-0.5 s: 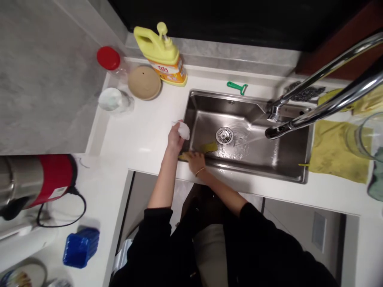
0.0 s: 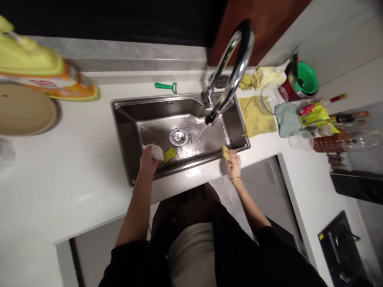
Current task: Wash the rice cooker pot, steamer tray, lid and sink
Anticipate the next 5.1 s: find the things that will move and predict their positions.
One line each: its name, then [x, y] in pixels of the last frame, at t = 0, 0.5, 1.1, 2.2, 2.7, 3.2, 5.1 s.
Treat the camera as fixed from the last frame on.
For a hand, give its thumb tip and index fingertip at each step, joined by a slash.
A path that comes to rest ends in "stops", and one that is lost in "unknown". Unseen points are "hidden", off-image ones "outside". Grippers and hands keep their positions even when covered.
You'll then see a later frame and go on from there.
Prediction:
small yellow scouring cloth: [226, 153] [234, 162] [175, 181] [197, 123] [193, 104] [189, 86] hidden
crumpled white wipe: [157, 152] [176, 154] [144, 153] [177, 142] [190, 138] [190, 143] [186, 152]
left hand: [151, 146]/[153, 143] [173, 148]/[176, 145] [137, 145]/[140, 145] unknown
right hand: [230, 161]/[226, 151] [229, 168]/[231, 159] [182, 188]/[172, 186] [190, 124]/[190, 122] unknown

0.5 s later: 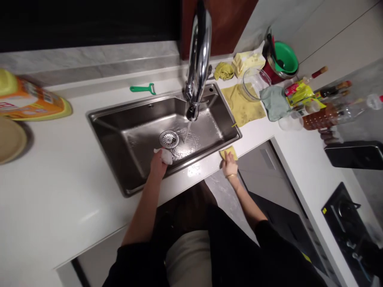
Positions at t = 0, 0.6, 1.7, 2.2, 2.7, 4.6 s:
small yellow scouring cloth: [228, 154] [171, 183] [181, 121] [174, 102] [167, 85] hidden
crumpled white wipe: [166, 156] [132, 161] [165, 144] [178, 137] [180, 143] [177, 153]
left hand: [162, 151]/[164, 148] [121, 154]/[125, 154] unknown
right hand: [224, 161]/[225, 152] [179, 190]/[168, 190] [174, 123]/[175, 121] unknown

